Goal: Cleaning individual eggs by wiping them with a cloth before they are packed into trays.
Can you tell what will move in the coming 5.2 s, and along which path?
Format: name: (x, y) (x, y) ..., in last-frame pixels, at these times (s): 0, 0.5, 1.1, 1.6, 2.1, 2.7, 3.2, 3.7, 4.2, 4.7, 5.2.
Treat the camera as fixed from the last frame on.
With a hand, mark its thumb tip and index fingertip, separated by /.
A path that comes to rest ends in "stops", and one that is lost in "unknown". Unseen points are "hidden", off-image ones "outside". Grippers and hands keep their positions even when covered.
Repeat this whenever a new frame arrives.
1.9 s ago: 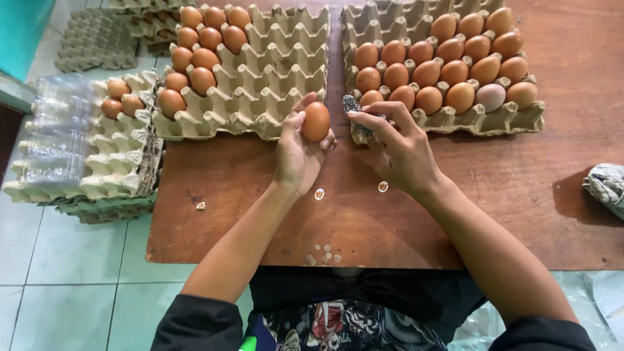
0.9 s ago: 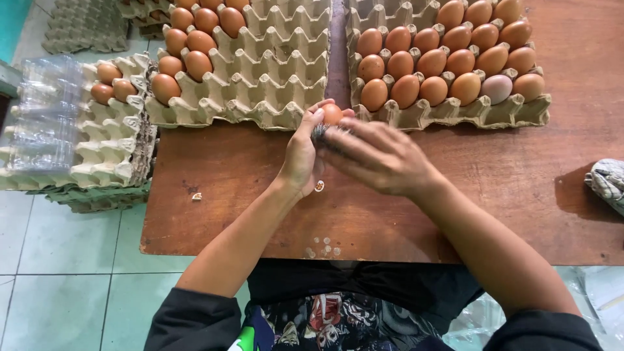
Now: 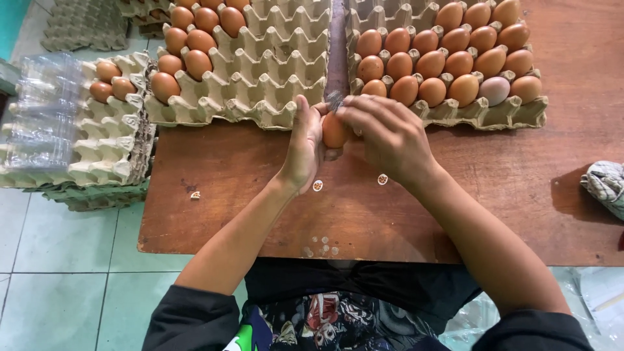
brown egg: (333, 131) (323, 114) (332, 115) (329, 114) (328, 117) (328, 122) (338, 135) (332, 122) (330, 121) (330, 119) (330, 131)
steel wool scrubber: (337, 103) (327, 124) (336, 127) (337, 127) (327, 138) (337, 105) (335, 108) (322, 143) (318, 145) (320, 138) (333, 126)
left hand: (297, 98)/(341, 103) (288, 93)/(324, 96) (326, 108)/(329, 102) (320, 107)/(328, 102) (317, 105)/(324, 99) (319, 106)/(329, 99) (306, 101)/(347, 102) (288, 97)/(337, 103) (302, 98)/(333, 99) (320, 106)/(335, 97) (324, 109)/(340, 104)
right hand: (349, 123)/(335, 111) (349, 142)/(326, 138) (346, 144)/(334, 141) (348, 148)/(336, 146) (333, 158)/(322, 160) (353, 128)/(336, 116) (353, 125)/(332, 119) (348, 162)/(325, 163) (329, 165)/(322, 167) (339, 163)/(322, 160) (353, 144)/(336, 140)

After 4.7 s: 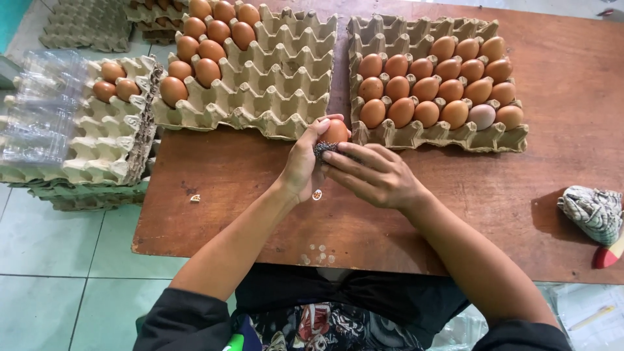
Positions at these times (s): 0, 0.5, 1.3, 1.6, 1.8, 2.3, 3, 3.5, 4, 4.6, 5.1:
brown egg: (334, 134) (333, 144) (335, 136) (336, 147) (333, 133) (327, 132) (335, 144) (331, 132) (334, 145) (331, 128) (333, 125)
steel wool scrubber: (328, 150) (341, 139) (325, 150) (342, 126) (324, 148) (322, 152) (342, 118) (331, 135) (348, 117) (331, 138) (329, 132)
right hand: (344, 174)/(328, 171) (359, 157)/(343, 152) (344, 178)/(326, 175) (355, 145)/(341, 142) (338, 174)/(322, 173) (341, 172)/(324, 171) (361, 138)/(344, 129) (345, 153)/(330, 151) (364, 142)/(347, 133) (348, 166)/(324, 162) (341, 158)/(322, 153)

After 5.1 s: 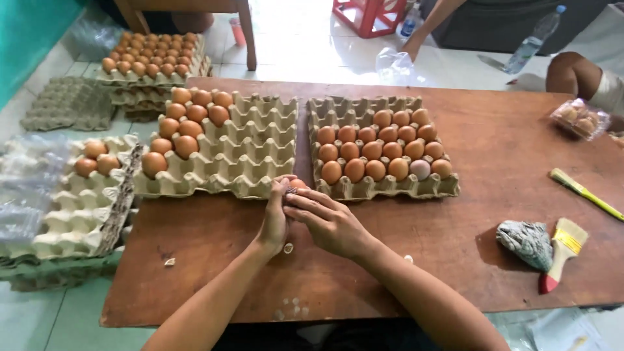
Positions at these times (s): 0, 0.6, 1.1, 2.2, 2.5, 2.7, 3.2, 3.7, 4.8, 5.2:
brown egg: (297, 185) (300, 203) (300, 196) (298, 198) (297, 184) (299, 198) (300, 182) (298, 186) (300, 184) (298, 200)
steel wool scrubber: (291, 192) (299, 182) (308, 183) (306, 185) (294, 193) (302, 186) (290, 194) (290, 199) (291, 198) (297, 186)
left hand: (283, 178)/(295, 175) (293, 184)/(302, 182) (282, 178)/(303, 178) (296, 181)/(303, 179) (285, 178)/(295, 171) (292, 183)/(305, 179) (288, 181)/(295, 176) (284, 183)/(293, 177) (290, 181)/(303, 179) (291, 183)/(303, 180)
right hand: (303, 212)/(286, 210) (313, 199)/(298, 192) (315, 192)/(304, 182) (314, 197)/(304, 189) (306, 212)/(294, 209) (315, 201)/(301, 196) (310, 206)/(297, 205) (307, 215)/(293, 214) (309, 209)/(296, 211) (305, 206)/(301, 198)

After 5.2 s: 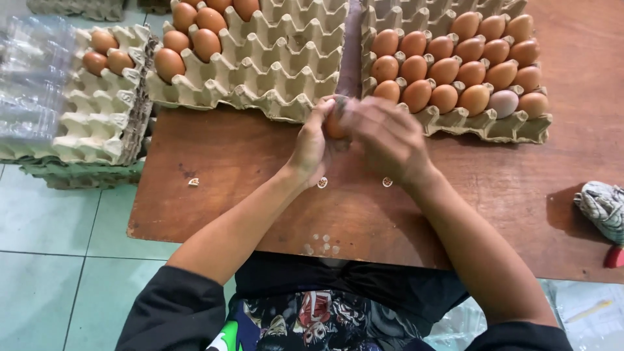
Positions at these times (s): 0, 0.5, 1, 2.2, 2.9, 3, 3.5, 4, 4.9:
brown egg: (335, 124) (338, 107) (328, 123) (331, 116) (324, 105) (333, 101) (331, 102) (327, 106) (330, 109)
steel wool scrubber: (342, 106) (330, 122) (341, 106) (351, 100) (342, 108) (343, 105) (343, 108) (350, 101) (359, 96)
left hand: (329, 101)/(344, 99) (326, 98)/(341, 93) (325, 98)/(341, 98) (323, 96)/(332, 97) (309, 90)/(318, 85) (323, 93)/(331, 91) (314, 96)/(319, 93) (314, 94)/(320, 91) (320, 96)/(327, 91)
right hand: (350, 134)/(344, 123) (349, 149)/(338, 148) (354, 129)/(334, 123) (358, 127)/(340, 117) (345, 137)/(329, 127) (347, 134)/(332, 124) (351, 136)/(335, 126) (356, 129)/(341, 119) (365, 124)/(349, 114)

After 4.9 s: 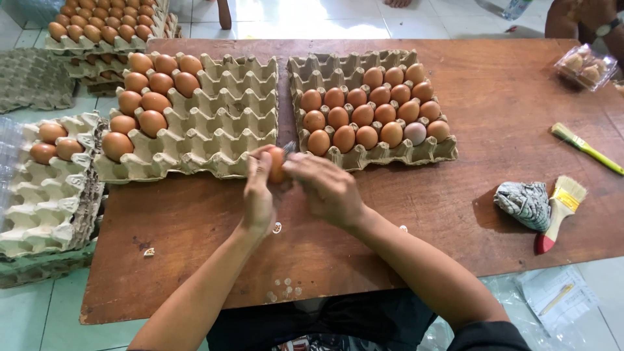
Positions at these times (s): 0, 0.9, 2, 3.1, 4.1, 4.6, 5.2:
brown egg: (275, 164) (282, 171) (283, 178) (287, 175) (267, 163) (282, 174) (285, 174)
steel wool scrubber: (291, 152) (296, 158) (285, 153) (286, 151) (280, 163) (286, 151) (289, 150)
left hand: (263, 154)/(270, 149) (271, 162)/(278, 151) (272, 163)/(282, 156) (278, 164)/(285, 157) (254, 156)/(262, 147) (270, 161)/(280, 154) (275, 162)/(283, 153)
right hand: (301, 174)/(285, 168) (299, 167)/(290, 155) (305, 172)/(288, 168) (301, 172)/(290, 161) (296, 188)/(279, 183) (304, 172)/(287, 164) (300, 172)/(290, 159)

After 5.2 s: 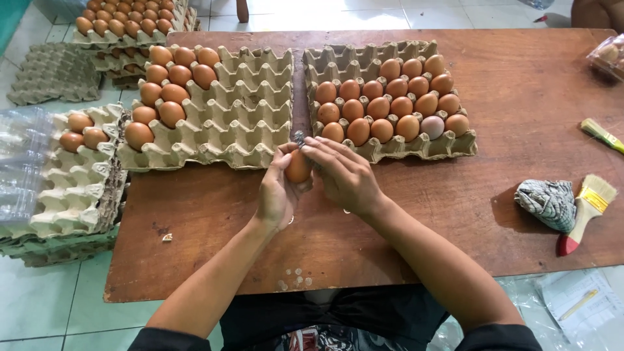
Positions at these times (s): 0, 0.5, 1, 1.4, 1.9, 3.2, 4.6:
brown egg: (297, 166) (295, 150) (294, 153) (290, 157) (288, 154) (285, 158) (282, 153)
steel wool scrubber: (301, 141) (280, 165) (281, 169) (276, 175) (291, 165) (302, 164) (283, 167)
left hand: (288, 154)/(296, 145) (281, 151)/(289, 141) (279, 150)/(290, 141) (277, 150)/(287, 142) (281, 149)/(287, 144) (276, 143)/(282, 136) (261, 147)/(269, 137)
right hand: (312, 163)/(302, 150) (305, 182)/(284, 174) (304, 183)/(288, 176) (303, 191)/(277, 185) (309, 181)/(287, 172) (307, 174)/(299, 155) (299, 185)/(280, 177)

